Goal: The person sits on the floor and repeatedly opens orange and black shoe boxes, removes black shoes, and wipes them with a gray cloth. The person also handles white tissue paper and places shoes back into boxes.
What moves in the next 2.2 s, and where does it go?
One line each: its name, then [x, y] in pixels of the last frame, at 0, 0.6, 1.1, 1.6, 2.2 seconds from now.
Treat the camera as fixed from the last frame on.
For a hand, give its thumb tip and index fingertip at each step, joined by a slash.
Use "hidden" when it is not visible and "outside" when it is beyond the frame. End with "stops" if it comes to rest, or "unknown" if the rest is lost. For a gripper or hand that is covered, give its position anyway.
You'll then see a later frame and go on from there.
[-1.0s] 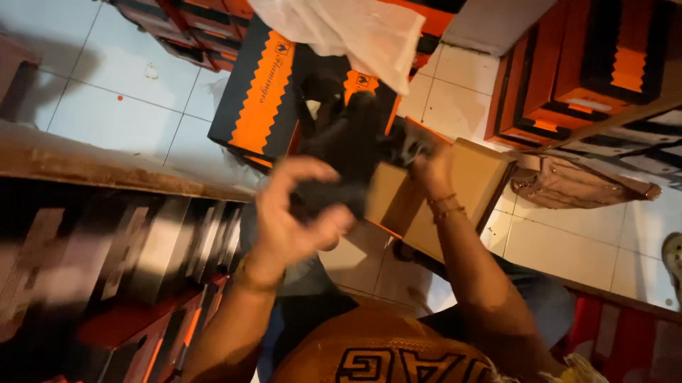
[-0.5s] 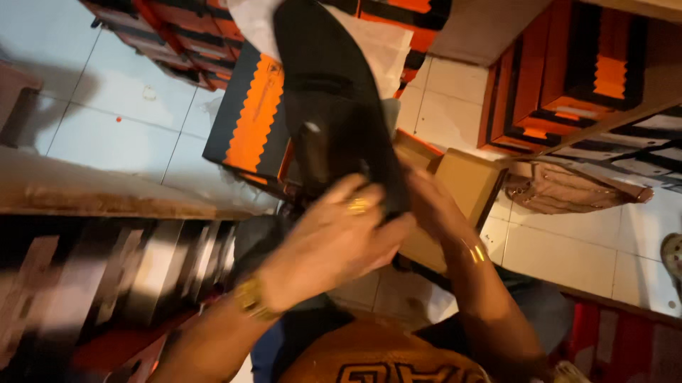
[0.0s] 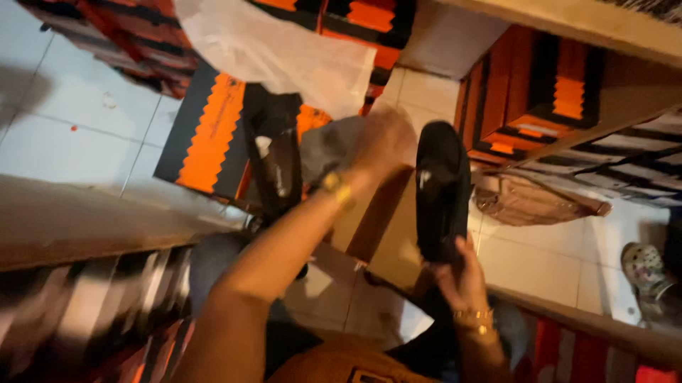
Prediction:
black loafer shoe: [442, 191] [426, 178] [417, 214] [406, 202] [466, 290]
white tissue paper: [277, 55] [273, 52] [270, 43] [297, 81] [326, 230]
left hand: [421, 152]/[400, 126] [360, 75]/[326, 49] [336, 58]/[334, 47] [342, 90]/[330, 106] [396, 170]/[391, 175]
right hand: [458, 247]/[454, 235] [451, 259]/[450, 227] [442, 282]/[443, 248] [445, 287]/[447, 239] outside/[509, 323]

